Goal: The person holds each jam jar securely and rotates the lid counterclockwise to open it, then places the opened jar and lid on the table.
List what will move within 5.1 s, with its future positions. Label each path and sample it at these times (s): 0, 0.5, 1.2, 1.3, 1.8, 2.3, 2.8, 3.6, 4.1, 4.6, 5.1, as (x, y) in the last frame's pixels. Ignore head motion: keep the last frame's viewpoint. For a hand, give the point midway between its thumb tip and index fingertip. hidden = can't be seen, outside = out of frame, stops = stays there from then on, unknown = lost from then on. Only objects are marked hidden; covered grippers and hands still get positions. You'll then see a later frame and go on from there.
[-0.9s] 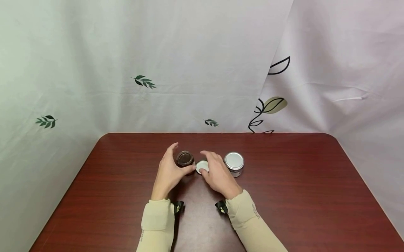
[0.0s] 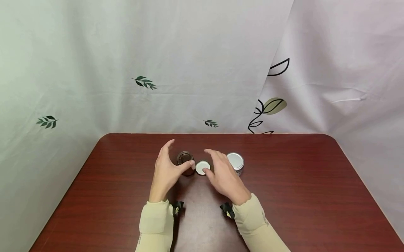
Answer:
left hand: (179, 151) (180, 151) (187, 151) (189, 150) (201, 153) (212, 156) (217, 160) (220, 162) (221, 164) stops
right hand: (201, 161) (209, 157) (222, 156) (223, 156) (227, 157) stops

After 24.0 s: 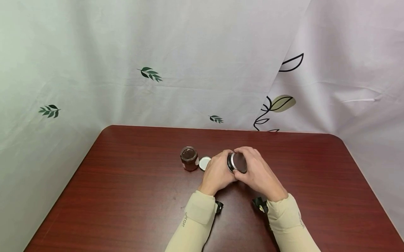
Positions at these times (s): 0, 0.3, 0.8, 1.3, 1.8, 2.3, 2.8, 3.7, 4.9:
silver metal jar lid: (239, 162) (240, 162) (240, 162) (240, 161) (241, 161) (243, 159) (245, 158) (249, 157) (251, 158)
right hand: (234, 162) (234, 162) (234, 162) (234, 160) (235, 160) (238, 159) (239, 158) (243, 157) (245, 157)

